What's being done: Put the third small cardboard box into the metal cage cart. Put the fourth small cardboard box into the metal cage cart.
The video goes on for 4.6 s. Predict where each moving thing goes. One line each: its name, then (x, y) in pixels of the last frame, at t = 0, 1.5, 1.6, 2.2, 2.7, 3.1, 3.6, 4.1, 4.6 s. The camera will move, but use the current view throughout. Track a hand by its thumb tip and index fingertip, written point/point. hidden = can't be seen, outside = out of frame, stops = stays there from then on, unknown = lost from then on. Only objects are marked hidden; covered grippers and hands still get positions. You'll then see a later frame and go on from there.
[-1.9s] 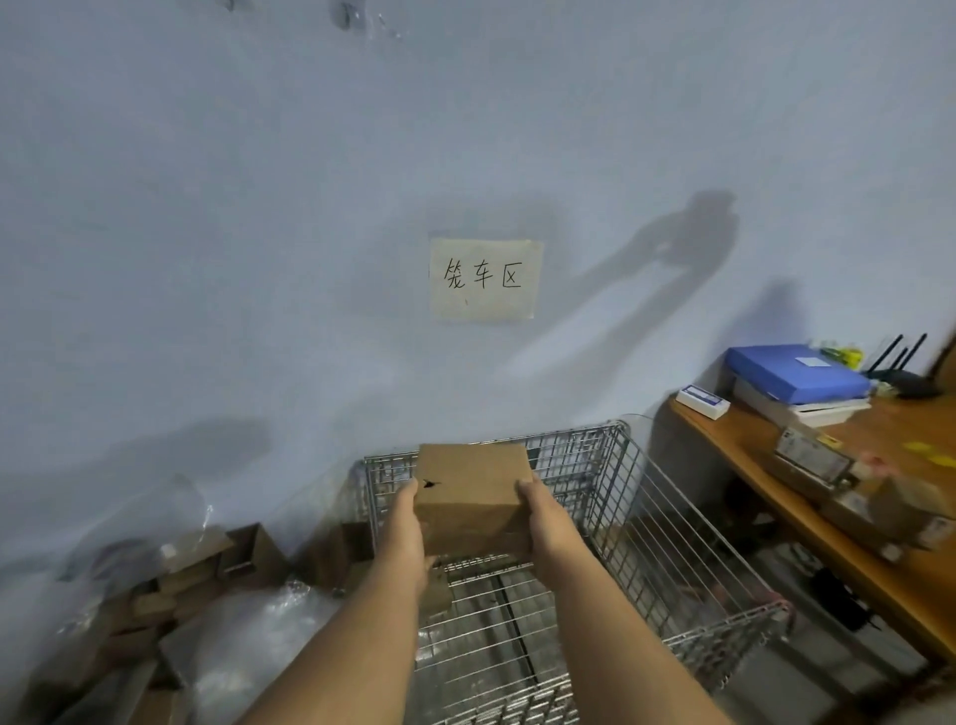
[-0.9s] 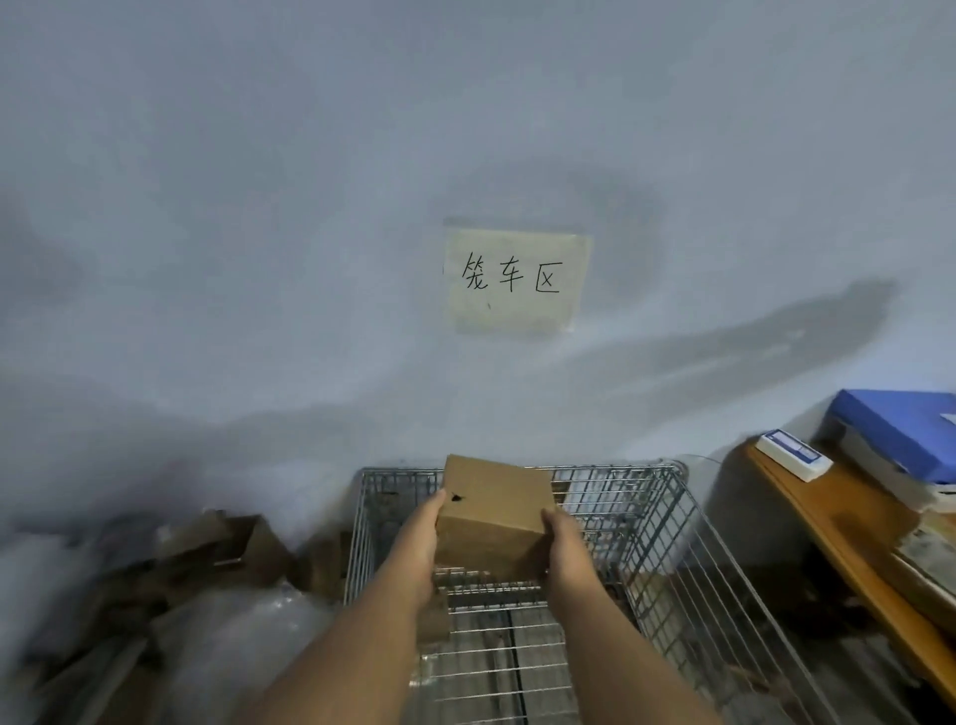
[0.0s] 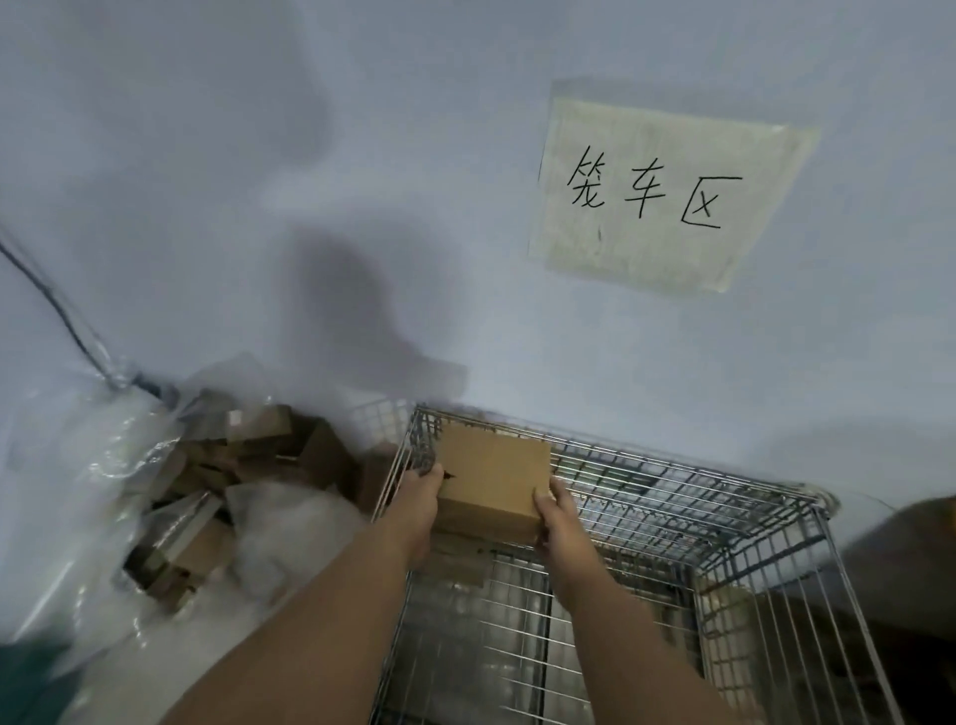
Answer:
small cardboard box: (491, 480) (453, 510) (453, 509) (451, 500) (451, 500) (451, 500) (451, 500) hidden hidden
right hand: (534, 492)/(540, 473) (468, 530)/(487, 520) (476, 532)/(491, 524) (549, 408)/(550, 418) (623, 283)/(639, 312) (641, 308)/(659, 308) (504, 298)/(534, 295) (121, 320)/(183, 302) outside

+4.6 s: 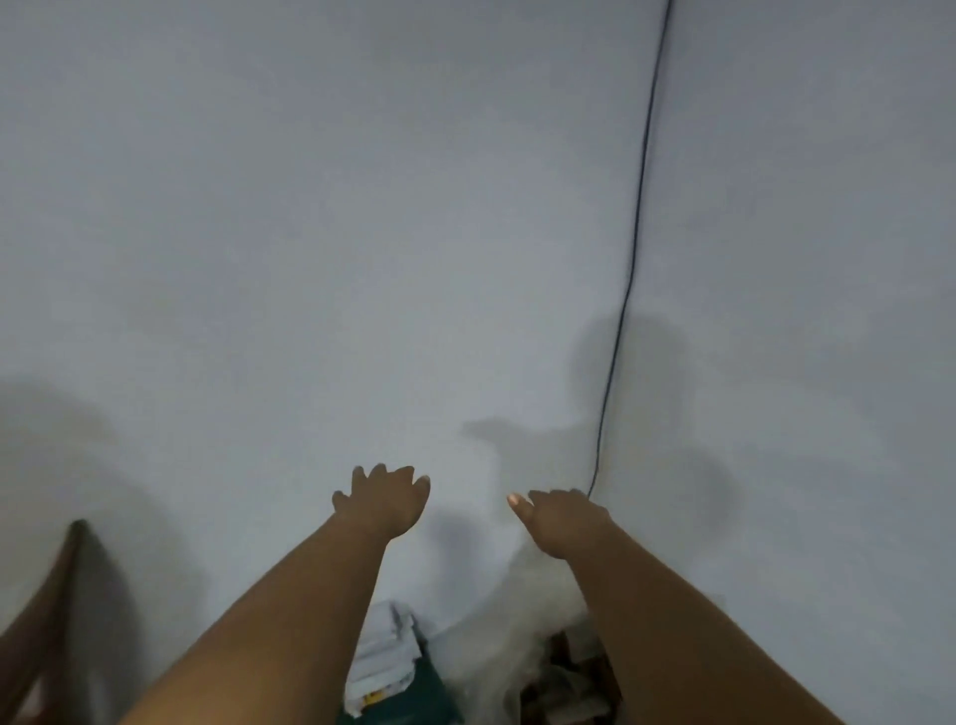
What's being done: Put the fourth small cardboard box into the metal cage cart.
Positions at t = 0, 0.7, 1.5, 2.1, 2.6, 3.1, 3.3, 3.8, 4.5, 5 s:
small cardboard box: hidden (219, 677) (219, 677) (219, 677) (219, 677) (215, 678) (215, 670) (260, 560) (323, 430) (490, 480)
left hand: (418, 476)/(406, 474) (242, 479)/(251, 499) (196, 518)/(190, 524) (144, 543)/(144, 546) unknown
right hand: (511, 494)/(533, 503) (385, 478)/(404, 483) (315, 473)/(323, 478) (265, 503)/(282, 515) (256, 612)/(267, 610) (239, 665)/(247, 674) (240, 661)/(243, 674) (284, 551)/(284, 554) (353, 419)/(354, 422) (523, 481)/(518, 478)

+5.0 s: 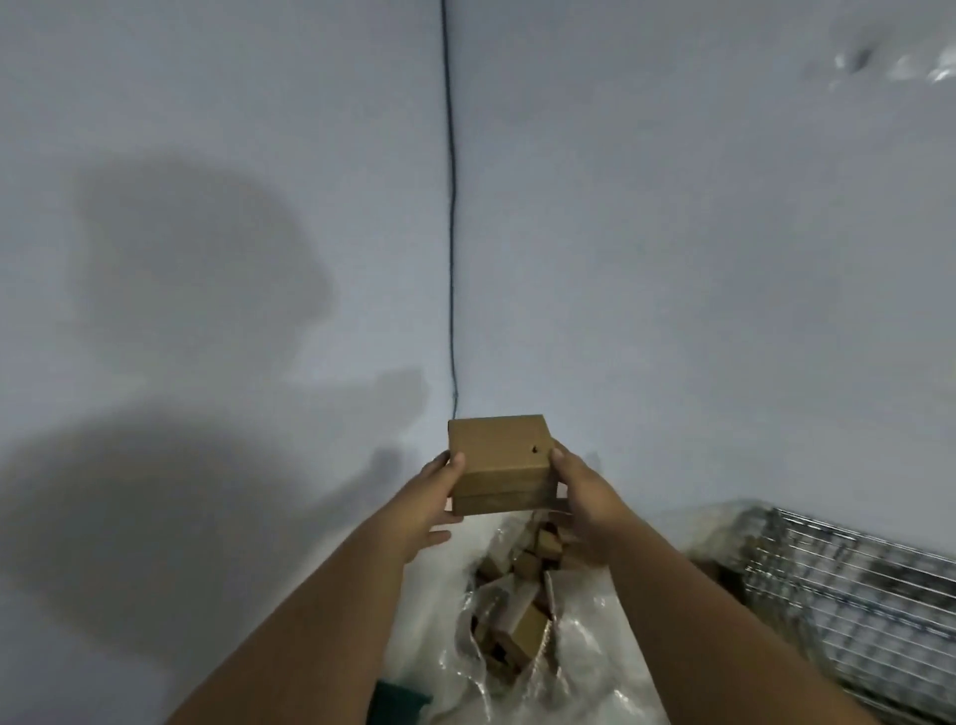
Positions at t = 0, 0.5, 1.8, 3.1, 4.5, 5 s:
small cardboard box: (502, 463) outside outside (810, 681) (913, 609) hidden
left hand: (461, 452)/(454, 454) (922, 504)/(899, 506) outside/(940, 507) (793, 691)/(791, 687) (903, 547)/(908, 557) outside
right hand: (560, 447)/(543, 445) outside outside (840, 697)/(832, 679) (943, 577)/(930, 588) outside

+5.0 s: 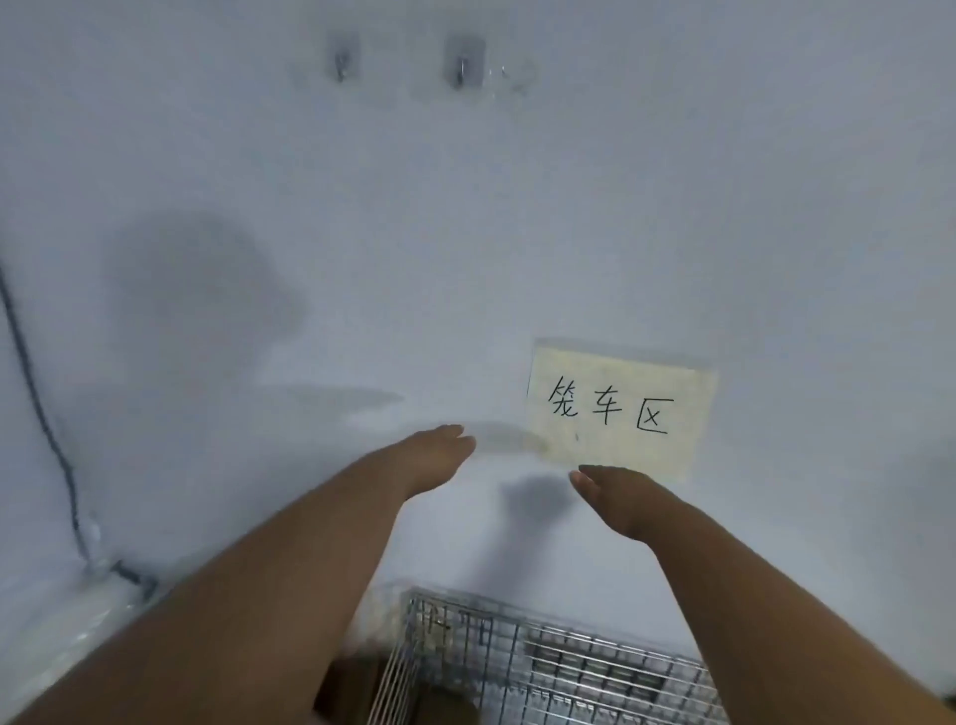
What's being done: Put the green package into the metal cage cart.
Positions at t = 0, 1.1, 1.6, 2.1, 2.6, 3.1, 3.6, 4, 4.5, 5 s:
left hand: (470, 433)/(458, 420) outside unknown
right hand: (567, 471)/(579, 473) outside unknown

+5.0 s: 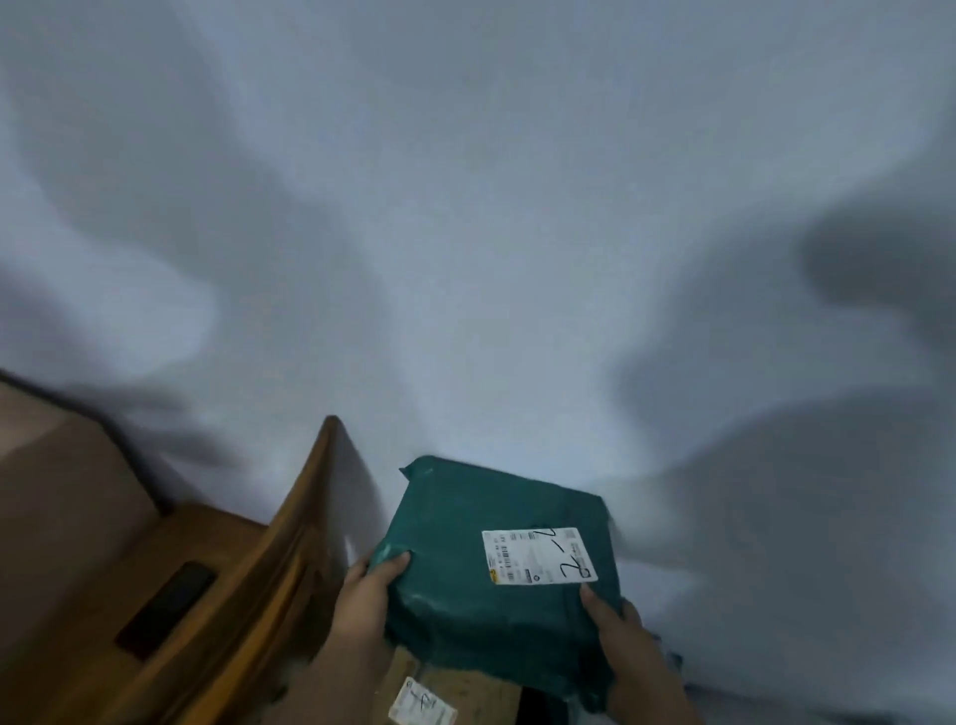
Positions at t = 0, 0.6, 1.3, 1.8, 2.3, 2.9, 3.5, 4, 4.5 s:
green package with white label: (500, 568) (557, 481) outside hidden hidden hidden hidden hidden hidden
left hand: (419, 562)/(403, 551) (413, 461)/(420, 462) outside/(412, 681) unknown
right hand: (569, 592)/(585, 599) (684, 485)/(690, 489) outside unknown

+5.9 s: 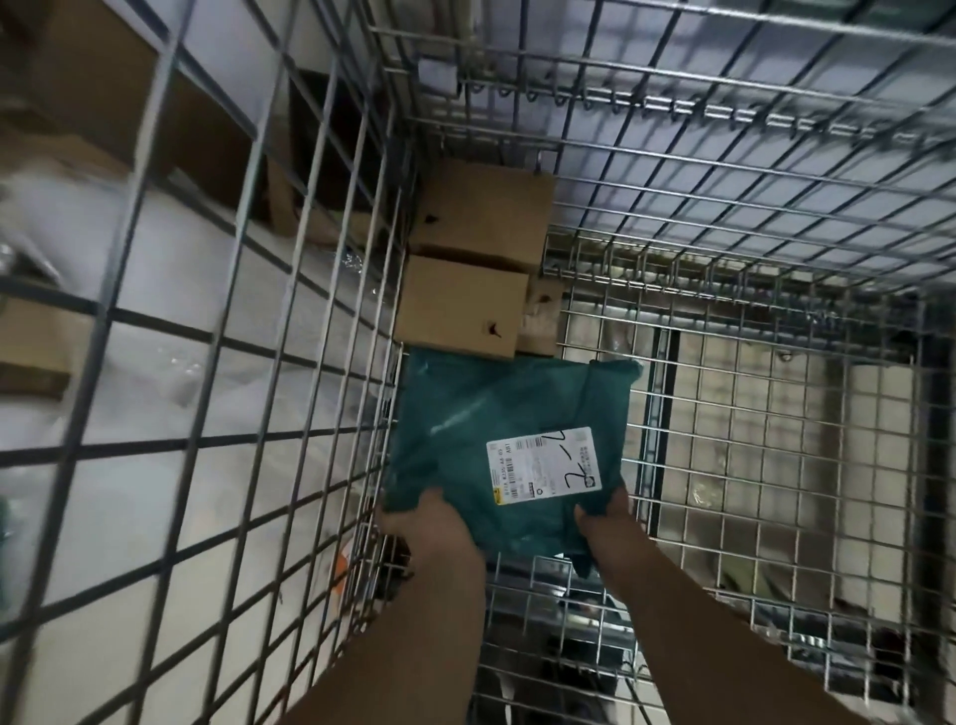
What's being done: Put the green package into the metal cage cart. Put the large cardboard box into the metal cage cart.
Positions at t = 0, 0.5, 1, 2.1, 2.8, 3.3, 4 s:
green package with white label: (508, 453) (508, 453) outside hidden hidden hidden hidden
left hand: (441, 494)/(399, 489) (462, 468)/(463, 473) unknown
right hand: (568, 511)/(591, 466) (574, 488)/(596, 456) unknown

